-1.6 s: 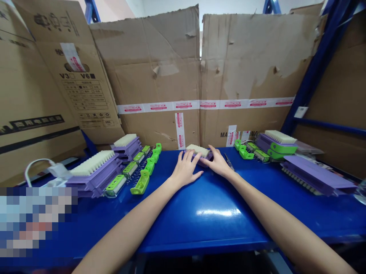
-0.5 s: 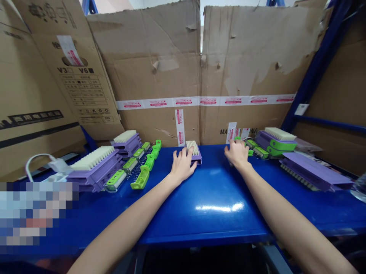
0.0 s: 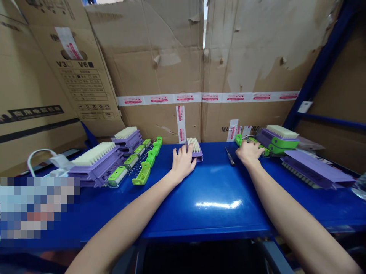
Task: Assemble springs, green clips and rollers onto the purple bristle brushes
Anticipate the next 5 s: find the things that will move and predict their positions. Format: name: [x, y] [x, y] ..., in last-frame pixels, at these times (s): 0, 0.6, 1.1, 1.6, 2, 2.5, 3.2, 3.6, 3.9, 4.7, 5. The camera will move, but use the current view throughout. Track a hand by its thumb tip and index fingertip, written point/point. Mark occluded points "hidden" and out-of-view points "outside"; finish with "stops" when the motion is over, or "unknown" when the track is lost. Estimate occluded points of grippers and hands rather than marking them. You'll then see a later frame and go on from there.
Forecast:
green U-shaped clip: [246, 148] [246, 148] [246, 148] [246, 148] hidden hidden [237, 143] [225, 138] [216, 145] [211, 153] [210, 152]
left hand: [195, 158]/[192, 144] [200, 161]/[200, 149] [199, 161]/[197, 145] [201, 161]/[196, 148] [198, 158]/[195, 148] [198, 159]/[195, 148] [198, 158]/[195, 148] [198, 158]/[195, 148] [197, 160]/[189, 146] [193, 157]/[189, 143] [191, 155]/[190, 141]
right hand: [241, 148]/[243, 145] [239, 149]/[239, 147] [220, 145]/[220, 140] [213, 146]/[213, 140] [239, 147]/[242, 145] [240, 149]/[240, 144] [238, 151]/[240, 146] [225, 136]/[233, 125] [218, 139]/[222, 133] [212, 147]/[215, 141] [213, 146]/[215, 139]

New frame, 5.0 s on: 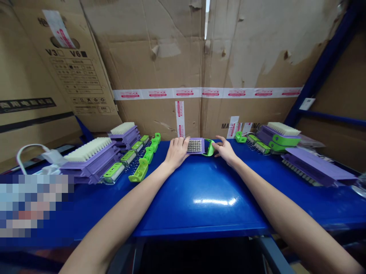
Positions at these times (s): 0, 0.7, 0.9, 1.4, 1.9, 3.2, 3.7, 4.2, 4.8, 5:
green U-shaped clip: [210, 148] [217, 148] [230, 137] [234, 141] [227, 145] stops
right hand: [212, 143]/[215, 136] [220, 140]/[224, 137] [236, 134]/[240, 131] [235, 139]/[239, 134] [231, 142]/[234, 138] [252, 143]/[256, 145] [253, 143]/[259, 145] stops

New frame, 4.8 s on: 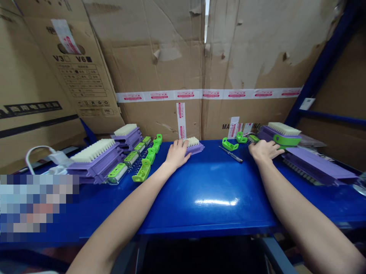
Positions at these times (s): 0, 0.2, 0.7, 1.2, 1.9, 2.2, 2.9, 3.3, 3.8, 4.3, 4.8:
flat green plate: hidden hidden hidden hidden hidden hidden [258, 132] [257, 132] [249, 142] [241, 151] hidden
left hand: [190, 152]/[188, 142] [190, 152]/[188, 142] [190, 153]/[188, 141] [190, 153]/[188, 141] [190, 153]/[188, 141] [190, 153]/[188, 142] [190, 152]/[188, 142] [190, 153]/[188, 142] [190, 153]/[188, 141] [190, 153]/[188, 142] [189, 150]/[180, 139]
right hand: [253, 144]/[260, 145] [253, 144]/[260, 145] [254, 144]/[260, 145] [254, 144]/[260, 145] [253, 144]/[261, 146] [254, 144]/[260, 146] [253, 138]/[256, 137] [252, 138]/[255, 136] [250, 140]/[250, 141] [239, 144]/[242, 145] [231, 142]/[233, 137]

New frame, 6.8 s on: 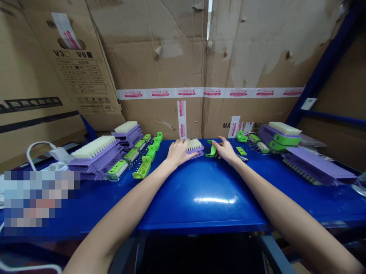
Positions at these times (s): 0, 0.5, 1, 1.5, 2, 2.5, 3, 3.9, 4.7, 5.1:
green U-shaped clip: [212, 150] [211, 151] [211, 149] [208, 149] [207, 147] [205, 145] [204, 146] [202, 143] [204, 143] [205, 155]
left hand: [198, 154]/[189, 140] [202, 157]/[195, 142] [204, 158]/[196, 142] [203, 157]/[195, 138] [199, 153]/[194, 137] [196, 153]/[195, 139] [196, 154]/[196, 139] [195, 154]/[197, 140] [196, 153]/[201, 138] [200, 156]/[198, 139]
right hand: [212, 141]/[216, 136] [209, 141]/[212, 137] [210, 139]/[212, 132] [207, 139]/[209, 132] [204, 141]/[209, 131] [203, 144]/[206, 132] [203, 144]/[206, 132] [201, 146]/[199, 134] [201, 144]/[203, 132] [206, 141]/[208, 138]

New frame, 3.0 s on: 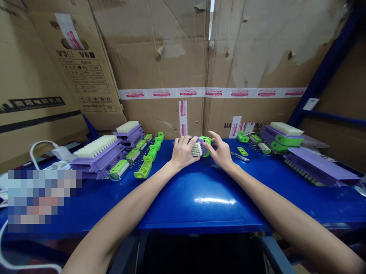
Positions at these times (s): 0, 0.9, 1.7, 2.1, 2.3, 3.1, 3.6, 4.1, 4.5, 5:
green U-shaped clip: [206, 145] [204, 143] [205, 143] [206, 155] [206, 154] hidden hidden hidden hidden hidden
small roller: [265, 149] [265, 149] [265, 149] [265, 149] [265, 149] [265, 149] [265, 149] [250, 144] [240, 140] [228, 136]
left hand: [197, 154]/[198, 138] [197, 154]/[198, 139] [198, 153]/[203, 138] [201, 156]/[200, 138] [201, 156]/[199, 142] [203, 148]/[192, 138] [209, 157]/[199, 145] [203, 159]/[200, 148] [205, 162]/[202, 147] [206, 165]/[201, 146]
right hand: [205, 144]/[208, 132] [202, 145]/[201, 134] [203, 144]/[204, 132] [207, 141]/[210, 138] [208, 143]/[211, 141] [217, 139]/[214, 138] [219, 139]/[217, 135] [250, 140]/[252, 137] [260, 147]/[261, 143] [235, 139]/[230, 131]

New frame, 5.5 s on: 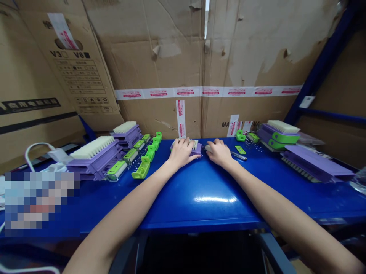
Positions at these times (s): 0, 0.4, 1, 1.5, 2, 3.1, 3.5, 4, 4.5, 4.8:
purple bristle brush: [189, 148] [188, 147] [188, 147] [187, 145] [187, 140] stops
small roller: [209, 148] [214, 143] [226, 143] [228, 146] stops
flat green plate: [240, 150] [240, 150] hidden hidden [240, 132] [204, 158] stops
metal coil spring: hidden hidden hidden hidden hidden hidden hidden [210, 129] [201, 131] [202, 132]
left hand: [201, 156]/[194, 142] [201, 156]/[194, 142] [201, 156]/[194, 142] [194, 150]/[192, 140] [191, 152]/[190, 144] [201, 157]/[200, 156] [201, 158]/[200, 156] [199, 157]/[200, 152] [198, 155]/[205, 145] [199, 155]/[205, 144]
right hand: [208, 150]/[208, 143] [212, 140]/[213, 136] [226, 141]/[228, 135] [237, 147]/[240, 143] [238, 135]/[241, 128] [252, 148]/[256, 146] [257, 142]/[256, 140] [216, 136]/[216, 132] [200, 150]/[197, 142] [200, 147]/[197, 145]

